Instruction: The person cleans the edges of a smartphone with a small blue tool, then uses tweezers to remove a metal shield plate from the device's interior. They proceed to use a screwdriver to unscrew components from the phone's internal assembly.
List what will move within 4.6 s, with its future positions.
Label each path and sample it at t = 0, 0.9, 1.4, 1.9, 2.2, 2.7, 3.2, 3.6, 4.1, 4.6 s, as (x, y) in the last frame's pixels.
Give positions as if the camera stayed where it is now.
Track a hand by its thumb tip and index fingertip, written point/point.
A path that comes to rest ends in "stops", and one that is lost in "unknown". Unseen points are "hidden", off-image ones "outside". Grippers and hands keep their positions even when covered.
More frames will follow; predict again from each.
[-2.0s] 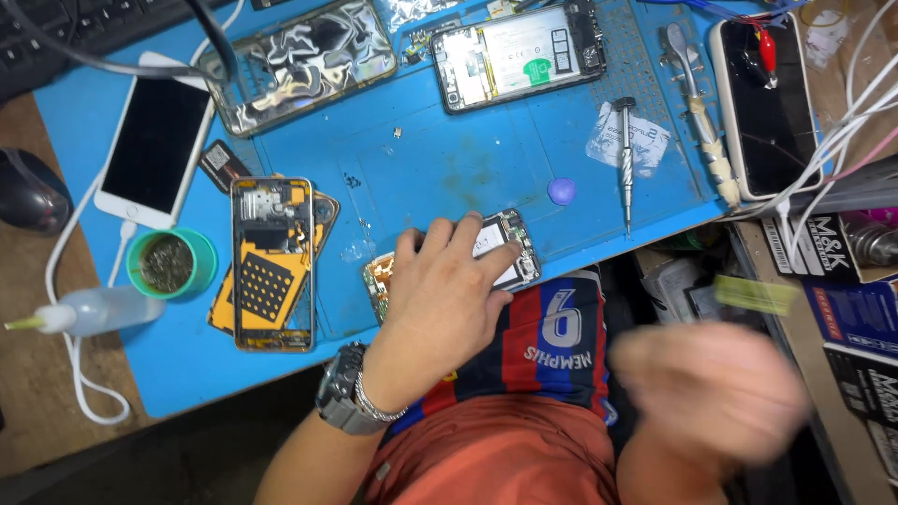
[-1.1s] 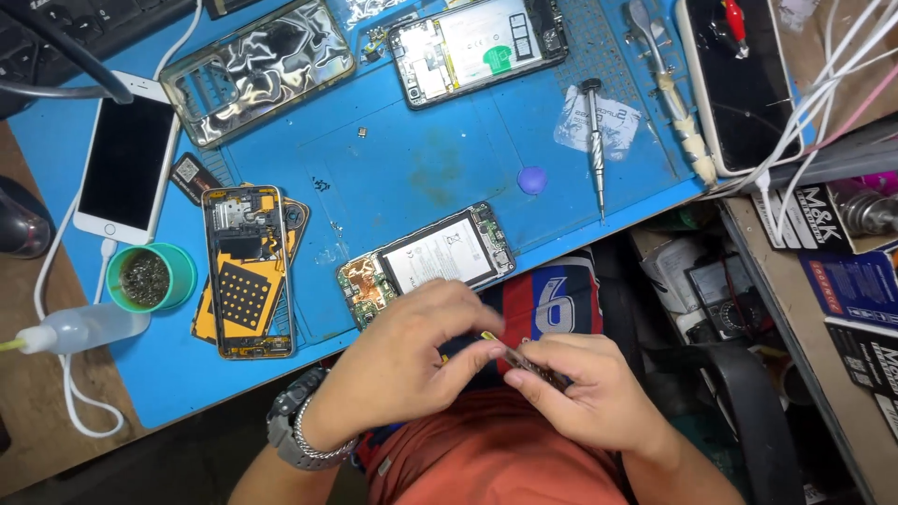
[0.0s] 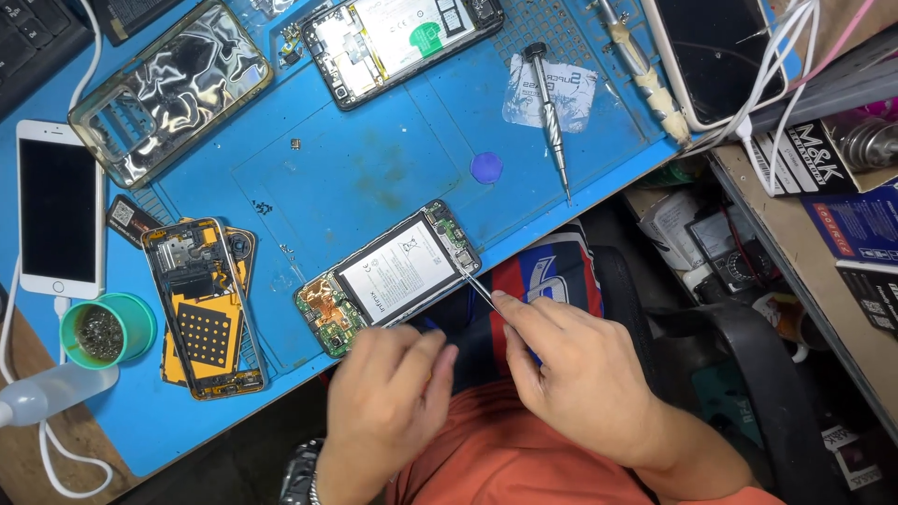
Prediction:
metal tweezers: (484, 293) (469, 285) (477, 289) (473, 281) (479, 285) (474, 278) (486, 286) (491, 290) (507, 315) (501, 307)
left hand: (450, 348)/(439, 333) (434, 301)/(406, 258) (435, 300)/(408, 258) (436, 300)/(409, 257) (436, 302)/(408, 258) (431, 295)/(448, 248) (441, 275)/(450, 278) (447, 269)/(452, 266) (441, 275)/(452, 272) (436, 272)/(449, 270)
right hand: (517, 330)/(496, 298) (495, 334)/(481, 292) (502, 335)/(493, 296) (491, 313)/(487, 286) (507, 318)/(500, 283) (501, 311)/(495, 286) (507, 310)/(503, 290) (532, 325)/(516, 302) (548, 344)/(544, 347) (522, 337)/(522, 324)

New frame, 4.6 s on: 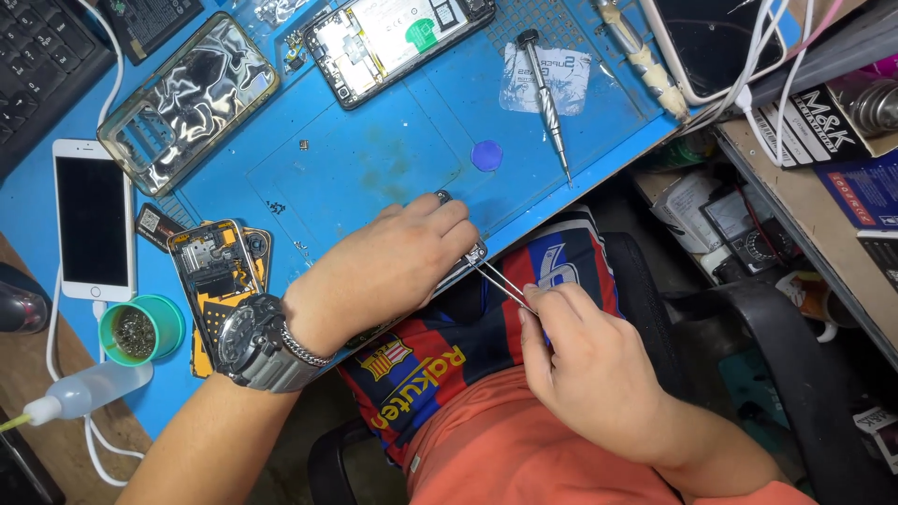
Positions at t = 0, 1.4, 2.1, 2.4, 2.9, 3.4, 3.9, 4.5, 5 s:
metal tweezers: (508, 288) (482, 268) (481, 261) (483, 257) (480, 268) (475, 262) (476, 260) (483, 260) (488, 256)
left hand: (442, 258)/(455, 254) (442, 249)/(456, 254) (451, 259)/(465, 258) (458, 249)/(457, 252) (474, 279)/(437, 191) (469, 276)/(439, 214) (465, 276)/(438, 221) (464, 286)/(436, 210) (462, 283)/(437, 207)
right hand: (529, 316)/(529, 303) (512, 312)/(496, 268) (504, 306)/(486, 262) (503, 302)/(492, 259) (497, 290)/(509, 301) (483, 269)/(491, 303) (487, 263)/(498, 304) (496, 269)/(488, 302) (504, 268)/(497, 301)

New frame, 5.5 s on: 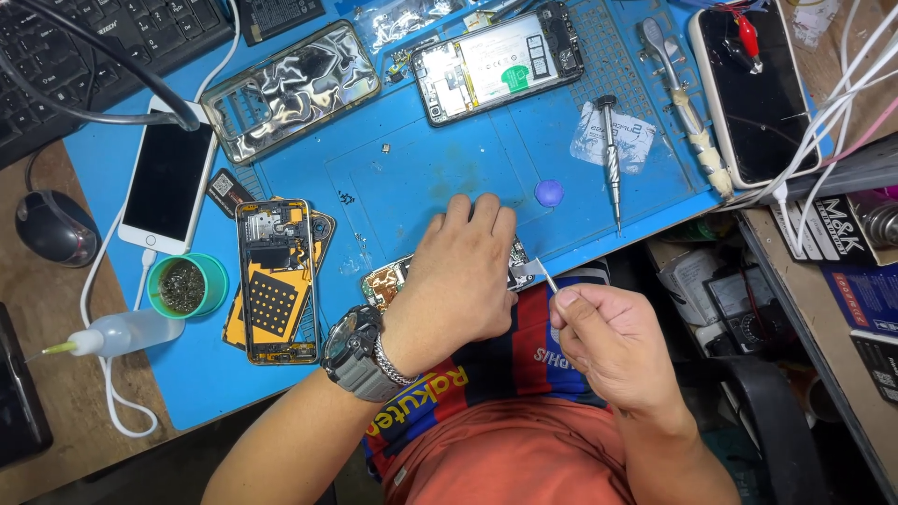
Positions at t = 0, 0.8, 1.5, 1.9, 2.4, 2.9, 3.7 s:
metal tweezers: (550, 282) (593, 275) (681, 283) (794, 271) hidden hidden (548, 401)
gray stretchy adhesive strip: (529, 268) (552, 264) (587, 256) (642, 247) (730, 209) (655, 282) (533, 400)
left hand: (508, 304)/(499, 233) (501, 297)/(502, 243) (492, 293)/(501, 241) (494, 298)/(502, 241) (496, 299)/(500, 240) (496, 295)/(500, 235) (522, 407)/(500, 406)
right hand: (564, 293)/(551, 326) (610, 289)/(602, 328) (696, 276)/(679, 324) (815, 276)/(783, 328) outside outside (544, 410)/(558, 440)

